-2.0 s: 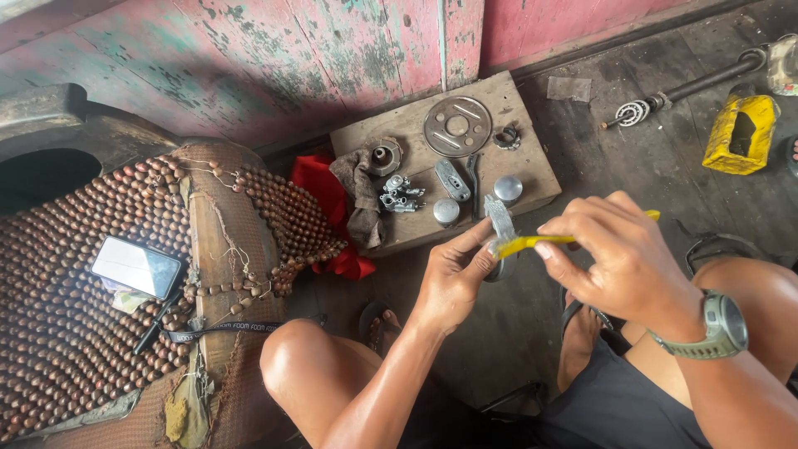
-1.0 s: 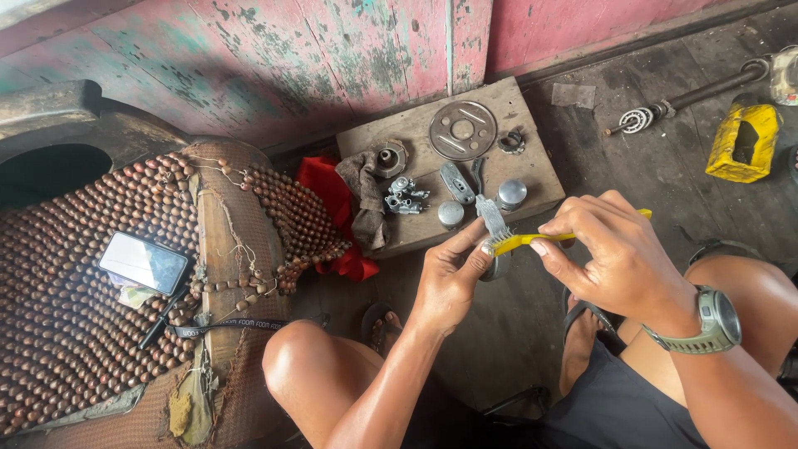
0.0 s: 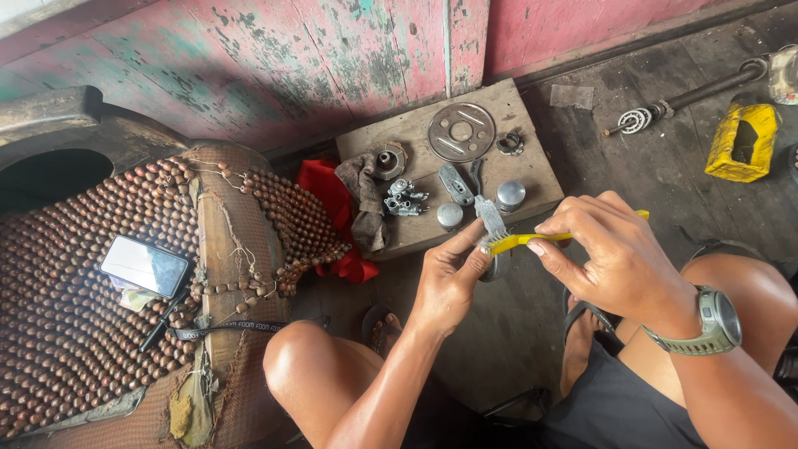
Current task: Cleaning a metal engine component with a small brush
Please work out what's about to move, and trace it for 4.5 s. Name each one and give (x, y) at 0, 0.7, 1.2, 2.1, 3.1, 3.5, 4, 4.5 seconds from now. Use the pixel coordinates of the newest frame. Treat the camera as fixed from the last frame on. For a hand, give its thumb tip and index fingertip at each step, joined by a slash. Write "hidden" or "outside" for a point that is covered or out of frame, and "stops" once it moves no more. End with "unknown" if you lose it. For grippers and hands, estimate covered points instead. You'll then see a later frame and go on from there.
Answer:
yellow toothbrush: (549, 237) (558, 236) (554, 241) (555, 242) (555, 240) (551, 238) (544, 247) (533, 255)
right hand: (541, 250)/(546, 234) (548, 250)/(556, 236) (547, 254)/(554, 240) (549, 254)/(557, 241) (547, 254)/(557, 243) (546, 246)/(557, 238) (542, 251)/(552, 246) (531, 256)/(542, 255)

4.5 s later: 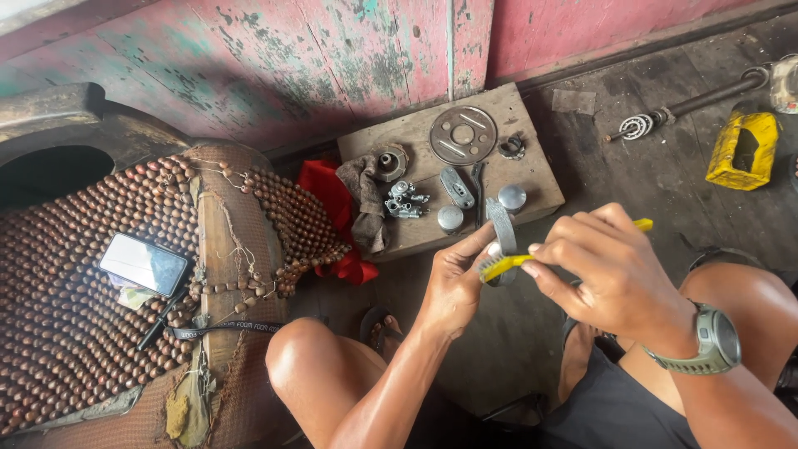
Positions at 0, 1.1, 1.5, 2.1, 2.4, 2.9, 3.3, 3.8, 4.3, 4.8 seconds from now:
yellow toothbrush: (537, 258) (542, 259) (556, 244) (545, 256) (544, 260) (548, 257) (555, 249) stops
right hand: (536, 260)/(547, 258) (542, 258)/(553, 258) (548, 253)/(557, 252) (542, 261)/(551, 260) (544, 260)/(554, 261) (547, 261)/(554, 258) (549, 256)/(559, 256) stops

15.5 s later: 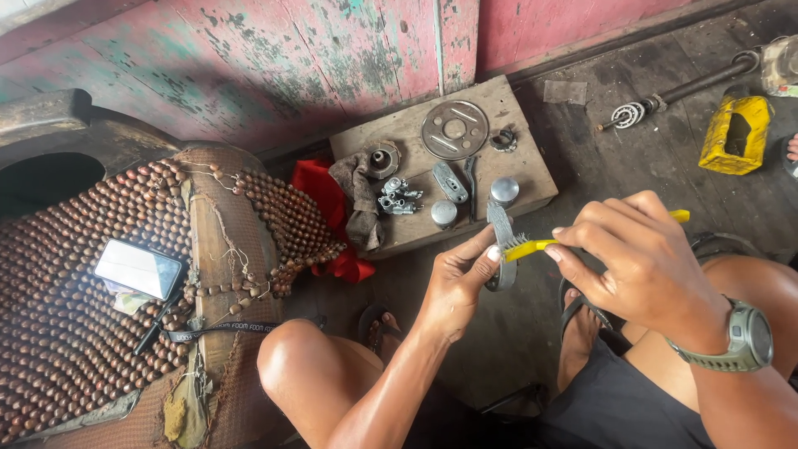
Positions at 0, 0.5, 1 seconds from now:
yellow toothbrush: (560, 243) (561, 246) (550, 256)

